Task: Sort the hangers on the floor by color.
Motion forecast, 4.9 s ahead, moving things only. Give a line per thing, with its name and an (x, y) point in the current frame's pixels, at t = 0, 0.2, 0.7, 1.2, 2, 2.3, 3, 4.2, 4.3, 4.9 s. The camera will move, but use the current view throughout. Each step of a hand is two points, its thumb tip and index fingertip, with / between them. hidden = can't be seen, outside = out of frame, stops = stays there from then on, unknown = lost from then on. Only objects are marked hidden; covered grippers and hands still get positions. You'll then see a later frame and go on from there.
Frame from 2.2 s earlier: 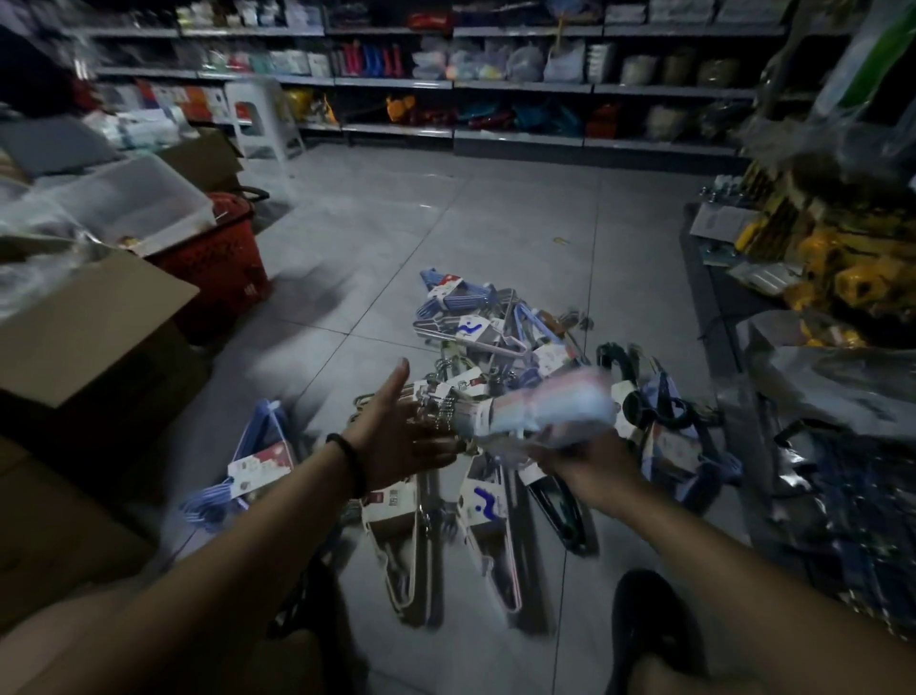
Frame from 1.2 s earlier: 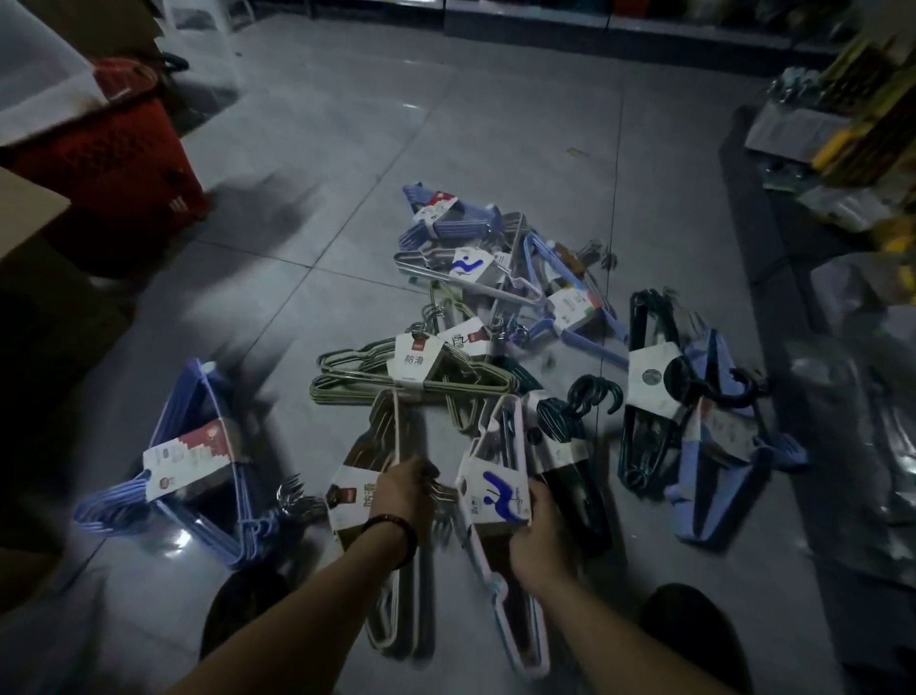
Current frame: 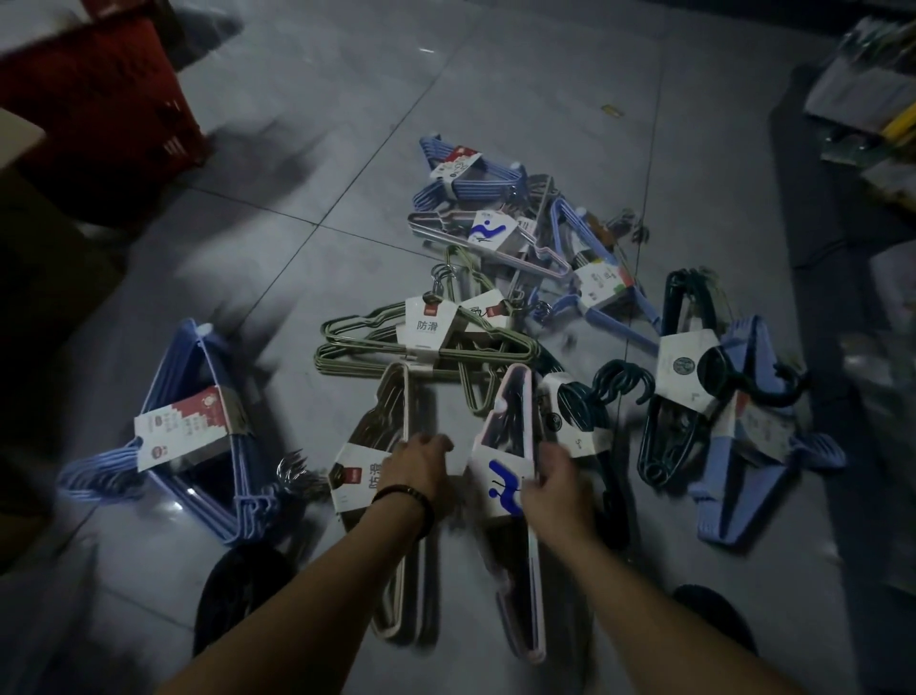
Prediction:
olive green hanger bundle: (426, 335) (426, 335) (427, 327) (426, 274) (632, 484) (713, 598) (635, 624) (640, 598) stops
left hand: (452, 475)/(449, 442) (492, 466)/(496, 407) (491, 480)/(500, 406) (473, 385)/(457, 368) (673, 541)/(658, 495) (769, 675)/(737, 620) outside/(613, 640) (392, 519)/(410, 491) (390, 486)/(404, 454) (505, 458)/(472, 404)
right hand: (527, 482)/(534, 447) (541, 372)/(542, 378) (507, 333)/(516, 333) (515, 254)/(513, 255) outside/(821, 645) outside/(737, 668) outside/(670, 684) (524, 489)/(515, 481) (500, 443)/(495, 444) (488, 356)/(508, 349)

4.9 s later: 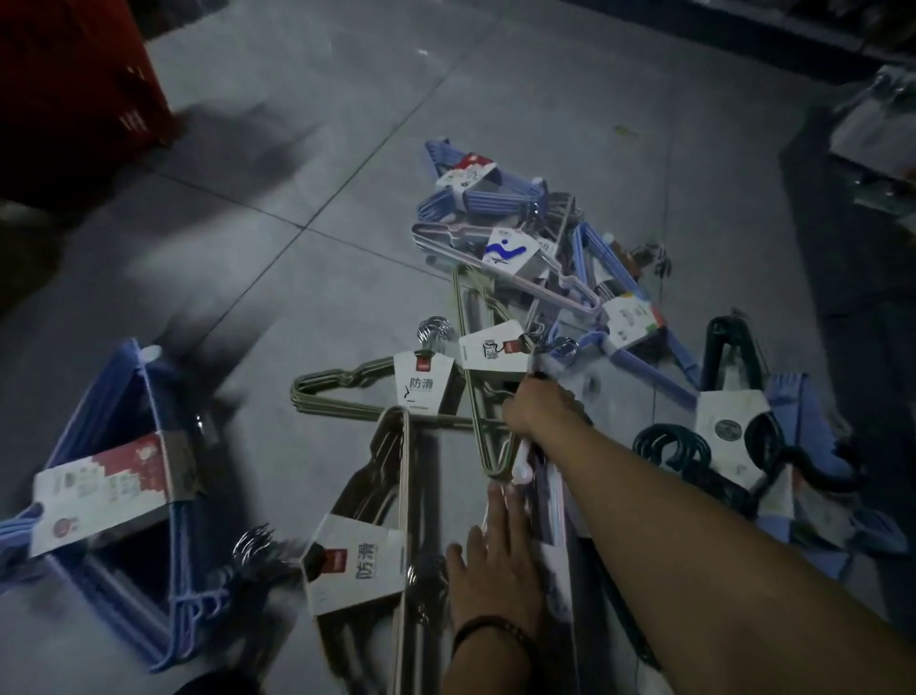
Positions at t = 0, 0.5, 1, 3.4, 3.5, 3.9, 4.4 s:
olive green hanger bundle: (492, 358) (487, 320) (604, 345) hidden outside outside outside
left hand: (537, 547)/(504, 483) (529, 558)/(512, 482) (528, 415)/(532, 428) outside/(618, 665) outside/(628, 676) (628, 657)/(629, 616) (536, 614)/(532, 521)
right hand: (510, 405)/(531, 395) (501, 344)/(505, 352) (666, 399)/(674, 387) unknown

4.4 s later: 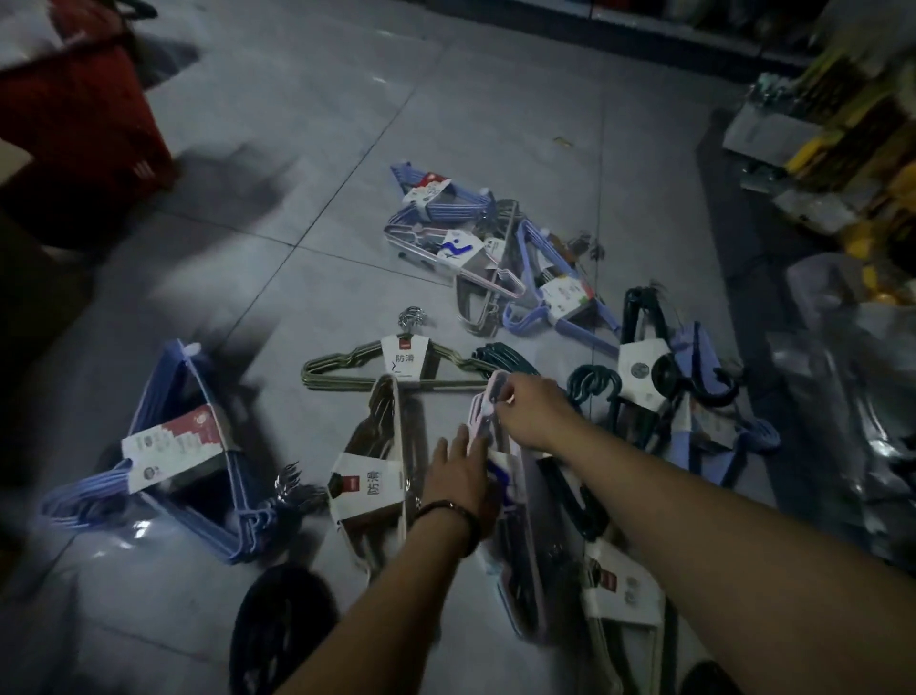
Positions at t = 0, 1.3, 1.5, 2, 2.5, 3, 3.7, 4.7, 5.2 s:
olive green hanger bundle: (402, 365) (392, 298) (439, 268) (678, 388) (682, 510) (683, 564) (629, 589) (629, 526) (629, 526)
left hand: (493, 486)/(487, 429) (468, 438)/(477, 400) (480, 407)/(469, 403) (725, 298)/(664, 330) (632, 469)/(620, 471) (628, 509)/(617, 530) (598, 557)/(596, 543) (510, 362)/(506, 335) (499, 358)/(490, 346)
right hand: (500, 403)/(501, 406) (448, 269)/(450, 259) (483, 282)/(510, 272) (737, 481)/(749, 470) (794, 649)/(808, 618) (743, 655)/(724, 629) (663, 669)/(664, 645) (522, 302)/(534, 289) (501, 298)/(521, 277)

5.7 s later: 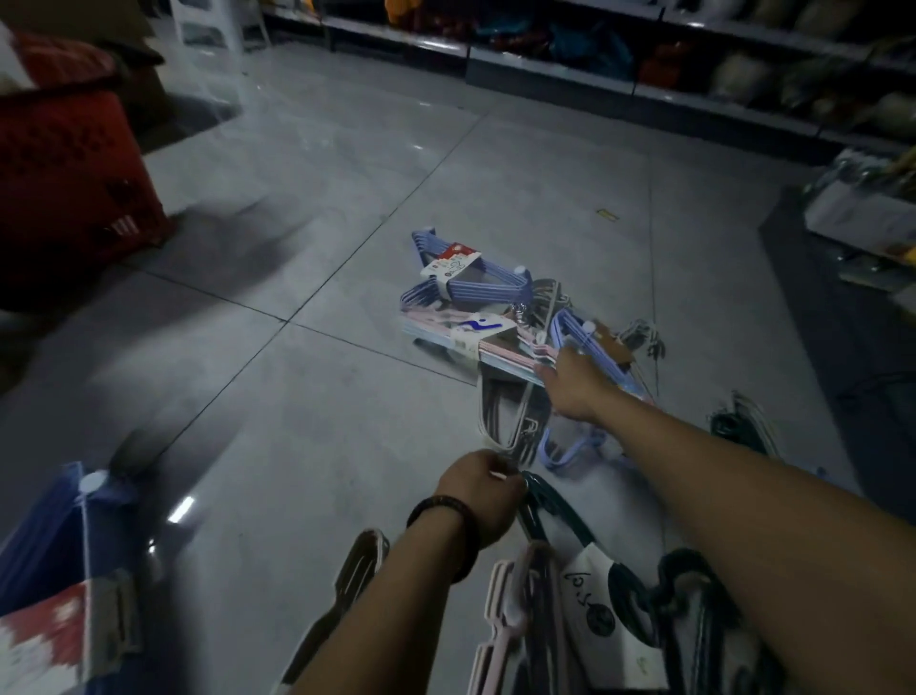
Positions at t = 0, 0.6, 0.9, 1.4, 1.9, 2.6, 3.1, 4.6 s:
pink and pastel hanger bundle with blue logo: (479, 337) (462, 396) (451, 416) (573, 541) outside outside outside outside
left hand: (521, 477)/(519, 476) (497, 393)/(487, 430) (478, 337)/(524, 454) (637, 504)/(609, 509) unknown
right hand: (548, 368)/(558, 367) (581, 378)/(578, 344) (580, 485)/(571, 411) outside outside outside outside unknown

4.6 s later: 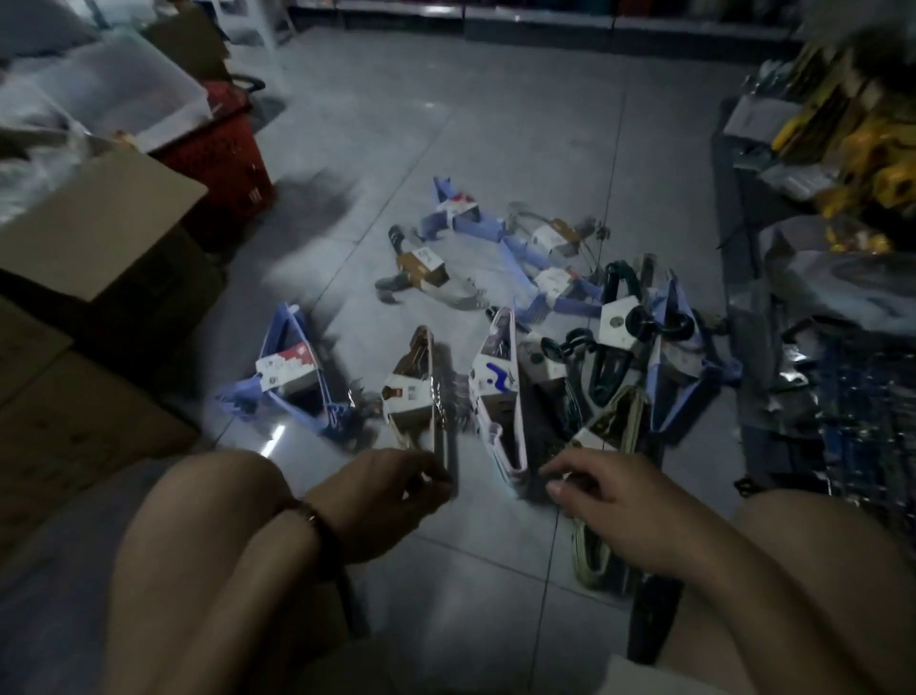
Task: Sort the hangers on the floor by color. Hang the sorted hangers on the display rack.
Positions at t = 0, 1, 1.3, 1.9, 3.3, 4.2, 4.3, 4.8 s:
left hand: (442, 492)/(454, 486) outside outside outside outside outside outside (454, 160)/(458, 162)
right hand: (551, 483)/(540, 478) outside outside outside outside outside outside (434, 155)/(437, 168)

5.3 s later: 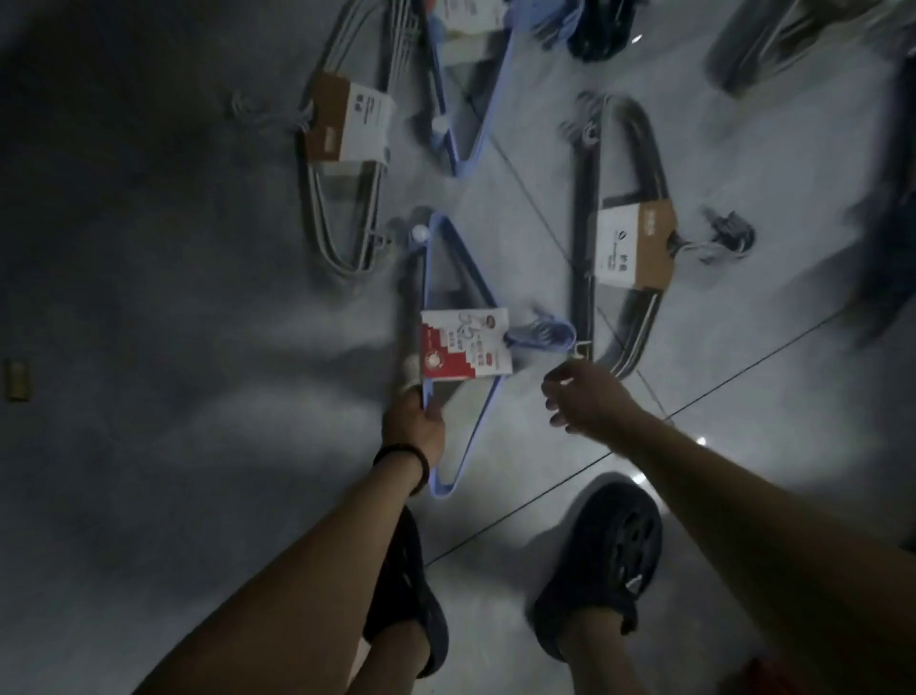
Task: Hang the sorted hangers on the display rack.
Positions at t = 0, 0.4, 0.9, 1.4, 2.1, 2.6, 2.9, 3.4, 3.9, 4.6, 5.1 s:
blue hanger bundle with red and white label: (461, 347) (649, 311) outside outside outside outside stops
grey hanger bundle with brown and white label: (630, 244) (630, 244) (630, 244) (630, 244) (630, 244) (630, 244) (630, 244) (698, 254) (736, 252) (730, 235) (730, 235)
light blue hanger bundle with multicolor label: (472, 36) (472, 36) (472, 36) (472, 36) (472, 36) (472, 36) (472, 36) (472, 36) (472, 36) (465, 41) (492, 138)
left hand: (430, 403)/(434, 405) (626, 393)/(647, 427) outside outside outside (774, 81)/(755, 97) (616, 214)/(585, 217) (663, 258)/(685, 224) (647, 175)/(637, 171) (456, 107)/(452, 117) (457, 158)/(460, 143)
right hand: (547, 387)/(545, 395) (838, 332)/(799, 348) outside outside outside (767, 143)/(764, 133) (695, 268)/(680, 237) (747, 282)/(736, 278) (768, 253)/(780, 250) (471, 151)/(495, 141) (469, 222)/(477, 217)

